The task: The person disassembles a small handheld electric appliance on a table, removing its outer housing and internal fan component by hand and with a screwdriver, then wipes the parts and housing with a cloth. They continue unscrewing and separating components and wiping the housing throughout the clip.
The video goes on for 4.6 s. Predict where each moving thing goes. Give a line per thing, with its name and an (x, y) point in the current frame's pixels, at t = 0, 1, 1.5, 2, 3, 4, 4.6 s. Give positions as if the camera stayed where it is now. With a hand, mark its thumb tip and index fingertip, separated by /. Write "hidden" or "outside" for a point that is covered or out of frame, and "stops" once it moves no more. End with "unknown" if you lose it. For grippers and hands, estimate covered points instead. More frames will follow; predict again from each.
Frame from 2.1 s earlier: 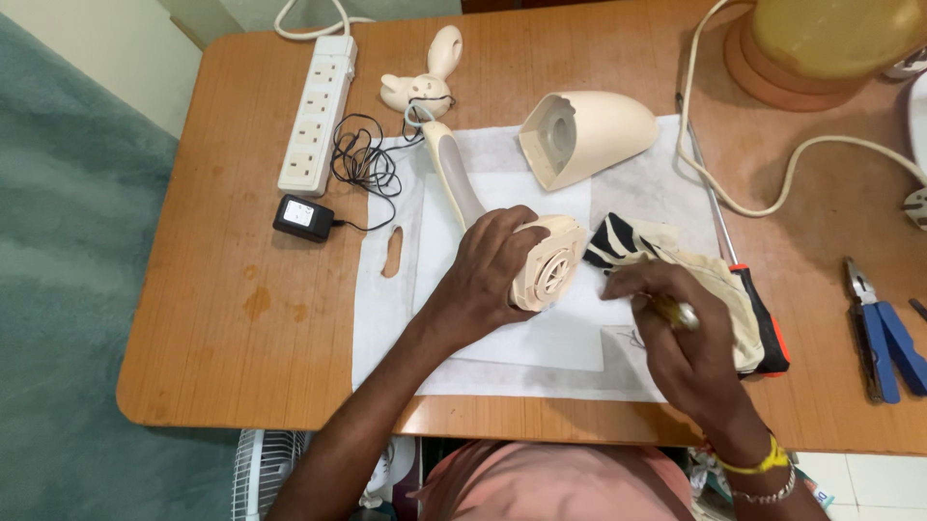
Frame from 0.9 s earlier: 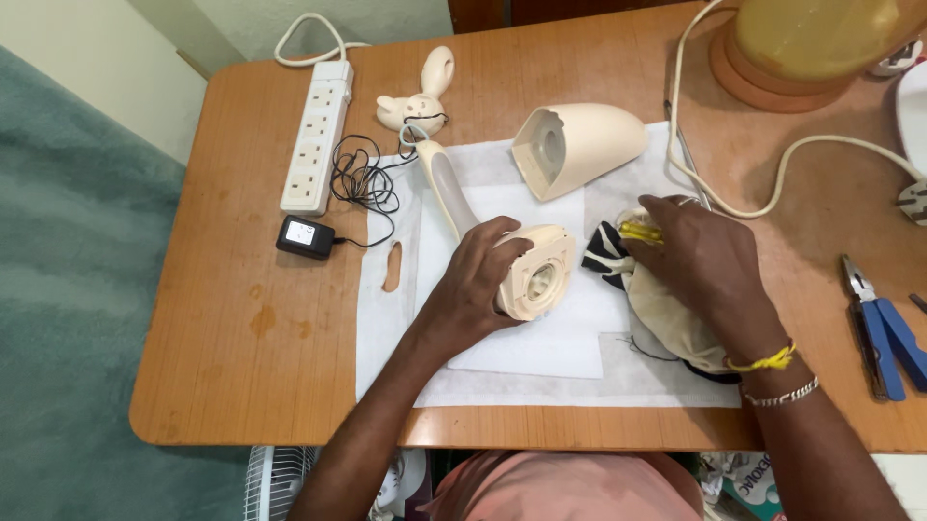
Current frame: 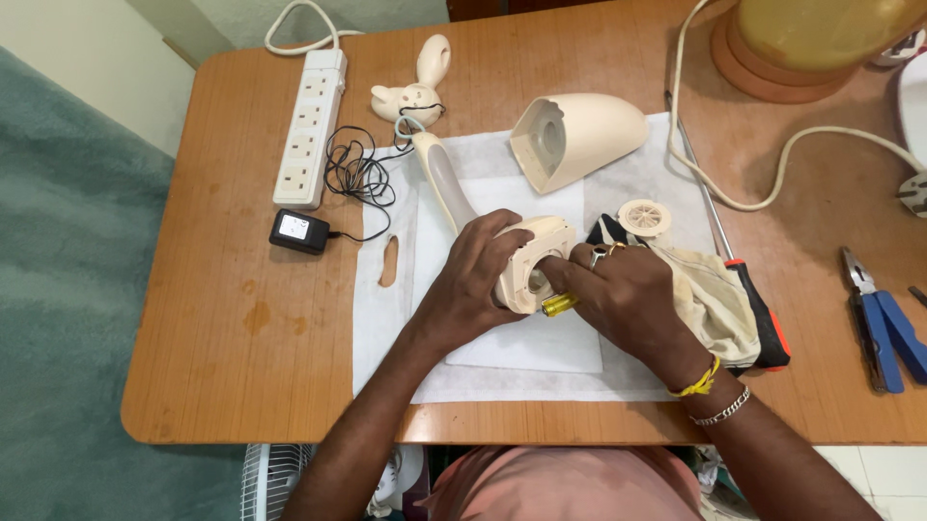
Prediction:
cream appliance motor body with handle: (526, 258) (529, 258) (529, 261) (510, 268) (498, 267) (503, 253) (504, 252)
yellow screwdriver: (559, 302) (557, 306) (627, 277) outside outside (690, 235) (690, 235)
left hand: (529, 313)/(528, 235) (531, 315)/(528, 236) (530, 316)/(526, 236) (517, 316)/(495, 233) (502, 317)/(482, 251) (518, 315)/(491, 240) (523, 312)/(494, 241)
right hand: (560, 276)/(546, 262) (568, 284)/(548, 266) (583, 287)/(584, 293) (885, 506)/(885, 502) outside (528, 283)/(523, 259) (517, 280)/(517, 273)

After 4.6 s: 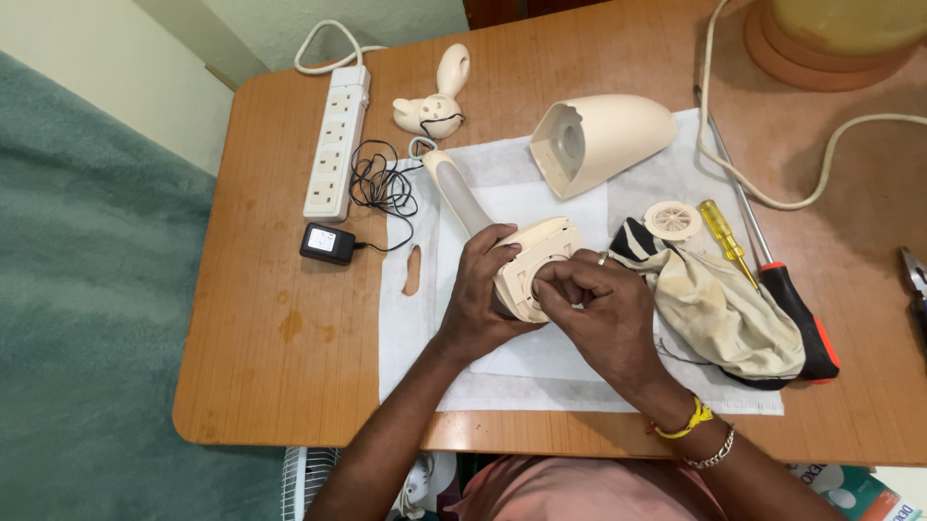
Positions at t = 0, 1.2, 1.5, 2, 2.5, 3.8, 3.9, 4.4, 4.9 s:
right hand: (542, 290)/(542, 282) (777, 386)/(784, 359) (582, 314)/(581, 276) (582, 294)/(583, 290) (797, 367)/(796, 383) (602, 304)/(604, 300) (605, 303)/(607, 301) (545, 293)/(543, 270) (547, 284)/(546, 273)

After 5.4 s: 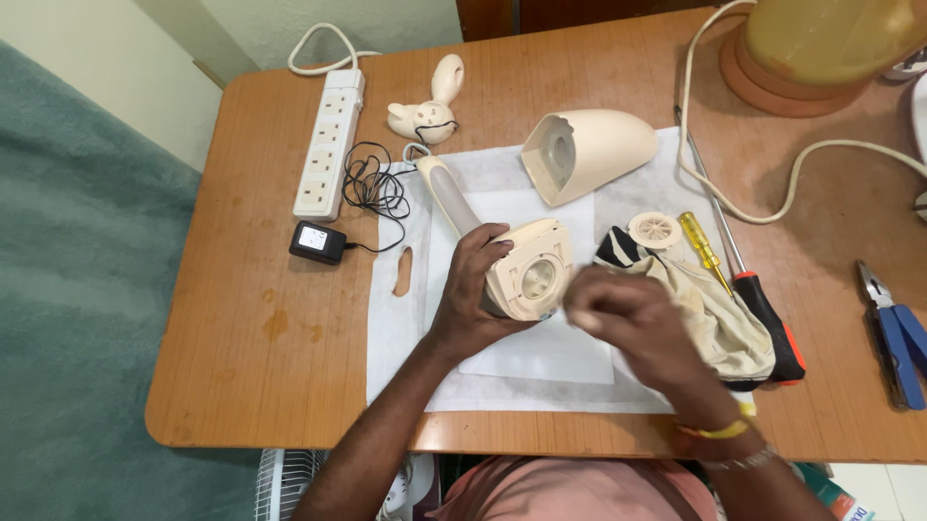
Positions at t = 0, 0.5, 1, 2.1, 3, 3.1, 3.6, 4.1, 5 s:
cream appliance motor body with handle: (523, 265) (517, 259) (516, 255) (520, 260) (527, 262) (530, 262) (540, 263) stops
left hand: (540, 321)/(509, 247) (536, 315)/(496, 240) (541, 318)/(507, 244) (539, 320)/(509, 244) (544, 318)/(516, 241) (546, 318)/(520, 241) (553, 318)/(531, 244) stops
right hand: (577, 324)/(588, 329) (584, 313)/(584, 286) (532, 285)/(531, 274) (565, 280)/(550, 265) (572, 285)/(574, 262) (561, 289)/(573, 266) (576, 279)/(579, 271) (571, 281)/(580, 272) (599, 265)/(588, 268)

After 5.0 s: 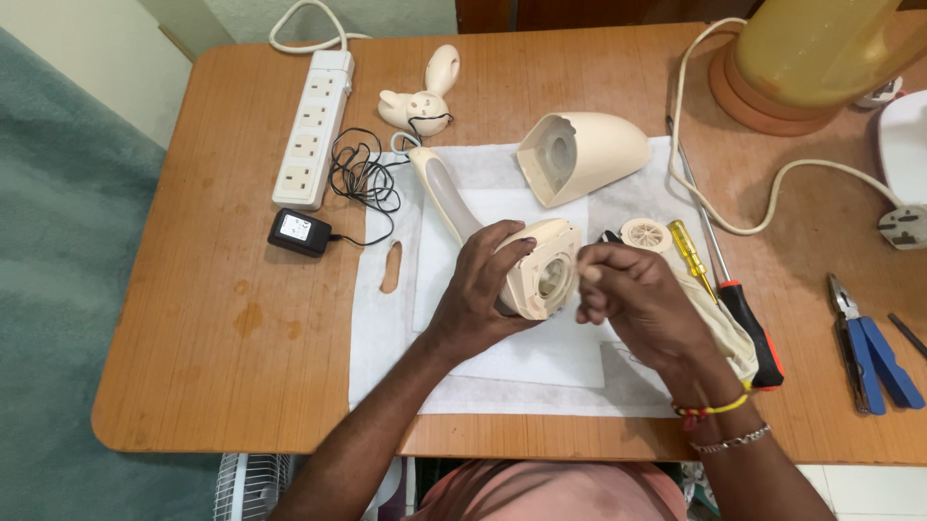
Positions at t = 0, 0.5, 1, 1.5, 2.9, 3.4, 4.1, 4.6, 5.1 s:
cream appliance motor body with handle: (537, 263) (537, 261) (536, 264) (537, 263) (521, 274) (519, 273) (525, 269) stops
yellow screwdriver: (690, 256) (690, 256) (690, 256) (690, 256) (670, 276) (640, 287) (580, 285) (596, 285) (582, 280)
left hand: (543, 321)/(531, 244) (544, 319)/(530, 242) (549, 331)/(533, 247) (556, 320)/(535, 247) (521, 312)/(518, 293) stops
right hand: (593, 269)/(582, 272) (566, 295)/(570, 269) (561, 281)/(560, 271) (563, 291)/(561, 283) (662, 287)/(659, 268) (629, 299)/(625, 278) (604, 313)/(589, 281) (587, 293)/(557, 283) (542, 297)/(550, 283)

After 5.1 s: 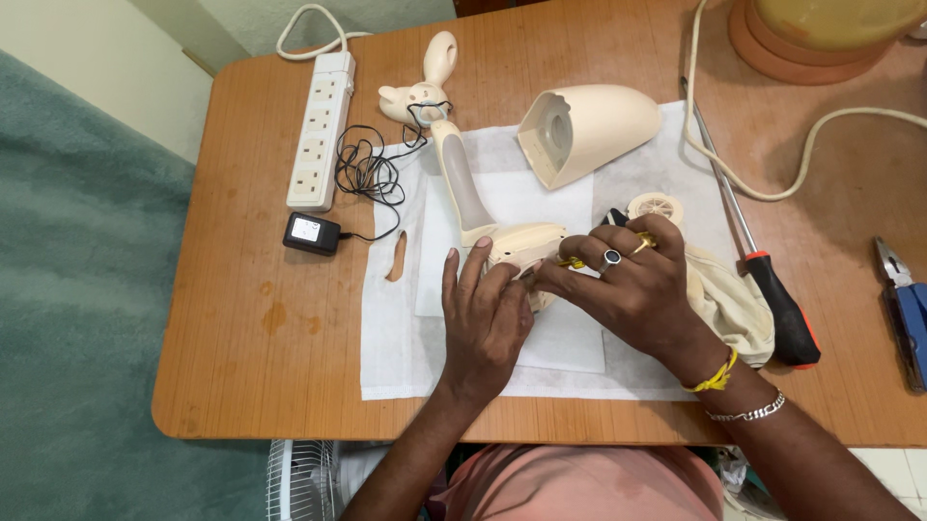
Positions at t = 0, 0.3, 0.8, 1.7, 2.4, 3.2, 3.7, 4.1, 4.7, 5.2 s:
yellow screwdriver: (577, 262) (586, 262) (561, 277) (548, 277) (725, 234) (706, 247) stops
cream and black cloth: (724, 304) (724, 304) (724, 304) (724, 304) (724, 304) (790, 187) (816, 229) stops
small red screwdriver: hidden hidden hidden hidden hidden (686, 248) (698, 244) (680, 265) (589, 277) (610, 269)
left hand: (523, 292)/(521, 280) (524, 291)/(521, 282) (528, 293)/(521, 280) (523, 290)/(523, 277) (518, 297)/(521, 282) (518, 300)/(518, 285) (527, 299)/(517, 285) (526, 295)/(519, 286) (524, 294)/(518, 288) (534, 309)/(528, 240)
right hand: (542, 280)/(547, 266) (545, 277)/(548, 268) (576, 289)/(571, 274) (563, 289)/(556, 270) (692, 254)/(696, 228) (760, 243)/(765, 225) (703, 266)/(718, 257) (668, 281)/(663, 253) (589, 289)/(571, 271) (582, 288)/(586, 258)

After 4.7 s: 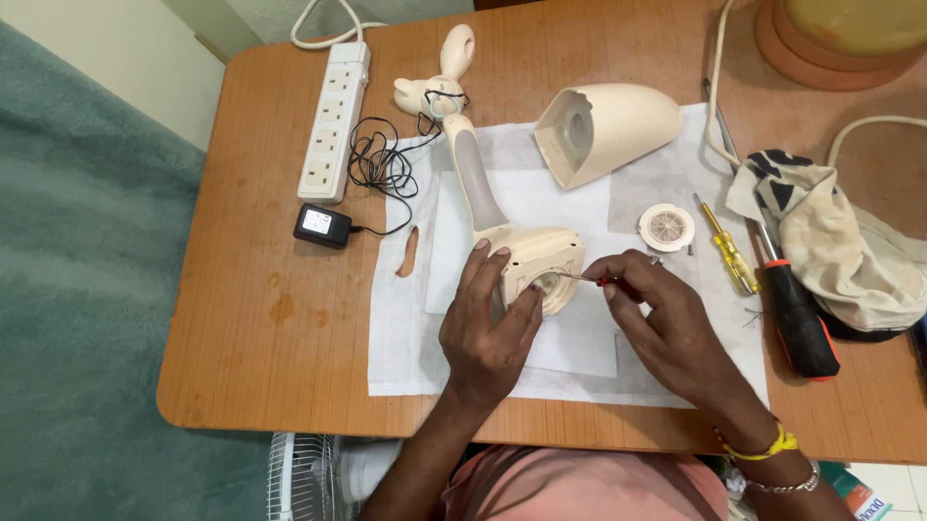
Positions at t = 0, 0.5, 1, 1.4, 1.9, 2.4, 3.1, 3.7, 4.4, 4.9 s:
cream appliance motor body with handle: (536, 258) (549, 260) (554, 246) (562, 228) (569, 228) (523, 174) (527, 142) (537, 143) stops
small red screwdriver: (605, 281) (626, 274) (637, 239) (647, 250) (650, 250) (590, 202) (600, 163) (590, 166) (615, 175) (609, 175)
left hand: (536, 296)/(532, 289) (545, 311)/(545, 240) (532, 296)/(590, 193) (532, 273)/(581, 181) (554, 294)/(593, 200) (498, 246)/(560, 140) (516, 216)/(562, 88) (523, 220)/(570, 91) (535, 218)/(578, 89) (528, 217)/(570, 91)
right hand: (604, 293)/(587, 274) (597, 292)/(601, 261) (631, 261)/(622, 243) (606, 254)/(608, 201) (608, 245)/(611, 199) (624, 224)/(608, 205) (573, 187)/(617, 146) (569, 169)/(605, 157) (574, 181)/(600, 190) (623, 229)/(633, 239)

